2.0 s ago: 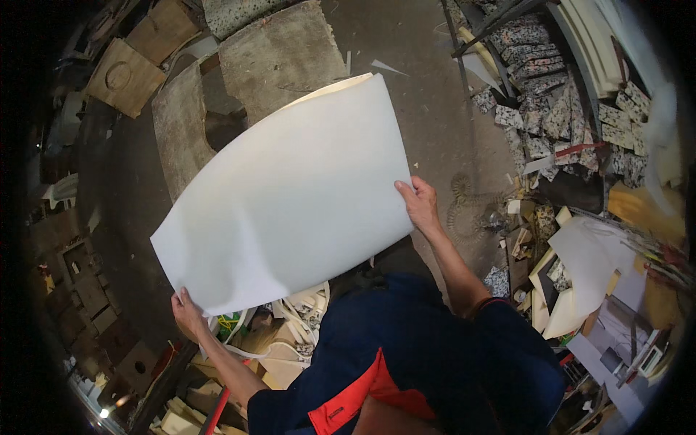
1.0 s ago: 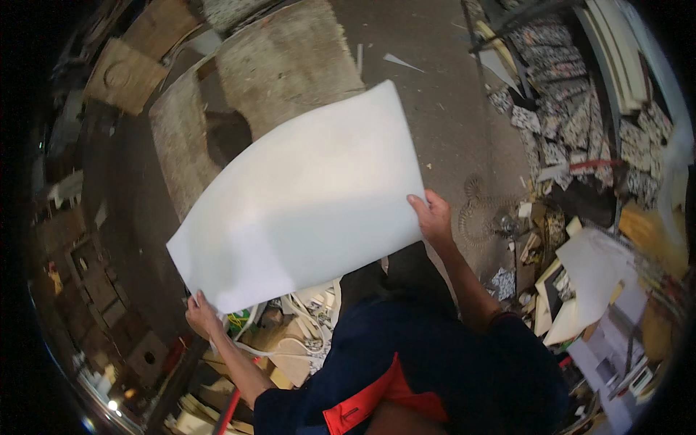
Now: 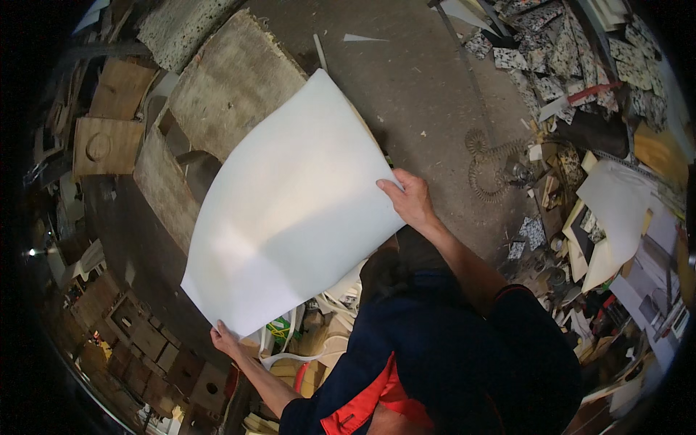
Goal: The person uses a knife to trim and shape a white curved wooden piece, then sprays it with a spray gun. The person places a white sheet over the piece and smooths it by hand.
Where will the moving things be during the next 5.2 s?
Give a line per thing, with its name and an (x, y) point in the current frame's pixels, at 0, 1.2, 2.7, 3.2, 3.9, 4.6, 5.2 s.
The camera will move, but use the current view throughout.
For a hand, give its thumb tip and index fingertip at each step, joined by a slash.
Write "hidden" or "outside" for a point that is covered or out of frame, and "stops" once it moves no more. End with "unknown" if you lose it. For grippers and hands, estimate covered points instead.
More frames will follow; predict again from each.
white foam sheet: (291, 209) (299, 209) (277, 226) (270, 235) (264, 244) (242, 275) (245, 269)
left hand: (218, 321)/(220, 322) (217, 318)/(219, 319) (243, 296)/(244, 297) (244, 292)/(246, 291) (230, 280)/(235, 280) (222, 291)/(223, 295) (206, 310)/(212, 310)
right hand: (380, 182)/(388, 188) (385, 177)/(394, 175) (379, 158)/(390, 126) (345, 169)/(345, 138) (316, 215)/(302, 191) (270, 238)/(246, 221) (252, 263)/(222, 244)

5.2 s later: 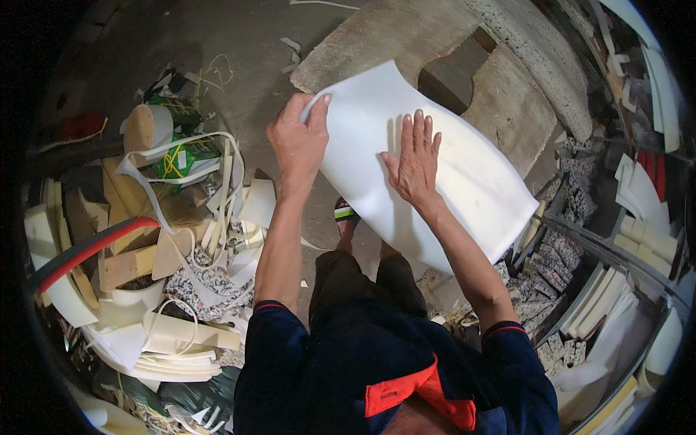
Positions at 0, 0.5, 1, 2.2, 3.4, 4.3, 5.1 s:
white foam sheet: (419, 169) (410, 162) (399, 163) (417, 167) (447, 180) (441, 170) (438, 173)
left hand: (321, 96)/(313, 102) (299, 97)/(291, 106) (303, 100)/(295, 108) (296, 104)/(287, 106) unknown
right hand: (382, 155)/(408, 118) (370, 148)/(391, 113) (367, 138)/(384, 105) (346, 128)/(365, 95) (514, 174)/(531, 179) (517, 192)/(534, 199) (474, 230)/(500, 227)

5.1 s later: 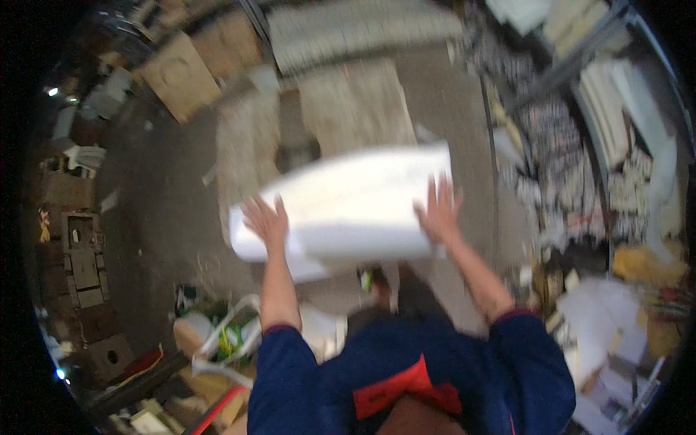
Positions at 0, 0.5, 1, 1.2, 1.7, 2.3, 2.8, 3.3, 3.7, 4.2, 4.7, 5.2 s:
left hand: (279, 201)/(252, 195) (271, 205)/(244, 211) (272, 207)/(246, 211) (336, 201)/(312, 183) (334, 220)/(309, 203) (243, 246)/(243, 257) (242, 239)/(239, 244) (333, 183)/(307, 173) (330, 177)/(302, 168) (379, 182)/(352, 164) (416, 179)/(387, 161) (412, 167)/(388, 169)
right hand: (416, 208)/(435, 181) (342, 205)/(360, 174) (428, 183)/(452, 165) (394, 175)/(409, 148) (398, 171)/(409, 146) (391, 173)/(404, 148) (394, 170)/(410, 147) (392, 147)/(408, 127) (422, 201)/(439, 180) (507, 277)/(507, 283) (603, 231)/(599, 237) (602, 224)/(599, 229)

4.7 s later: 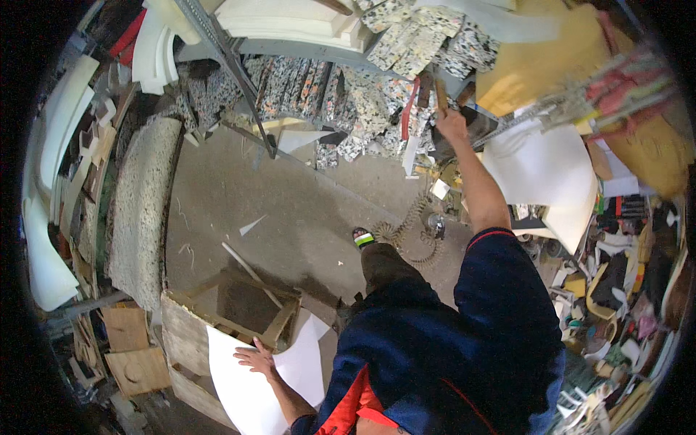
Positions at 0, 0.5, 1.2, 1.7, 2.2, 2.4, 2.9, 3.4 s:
white foam sheet: (264, 381) (256, 379) (263, 373) (274, 367) (276, 369) (277, 375) (277, 375) (269, 382)
long knife with wooden handle: (440, 92) (433, 95) (369, 247) (303, 299) (296, 321) (288, 333) (286, 341) (282, 346)
left hand: (255, 338)/(235, 347) (243, 340)/(243, 345) (304, 345)/(318, 321) (306, 347)/(305, 331) (307, 353)/(310, 349) stops
right hand: (437, 109)/(443, 114) (433, 95)/(436, 101) (402, 234)/(401, 225) (320, 266)/(313, 260) (310, 292)/(303, 288) (301, 305)/(295, 300) (299, 314)/(294, 308) (296, 320)/(292, 313)

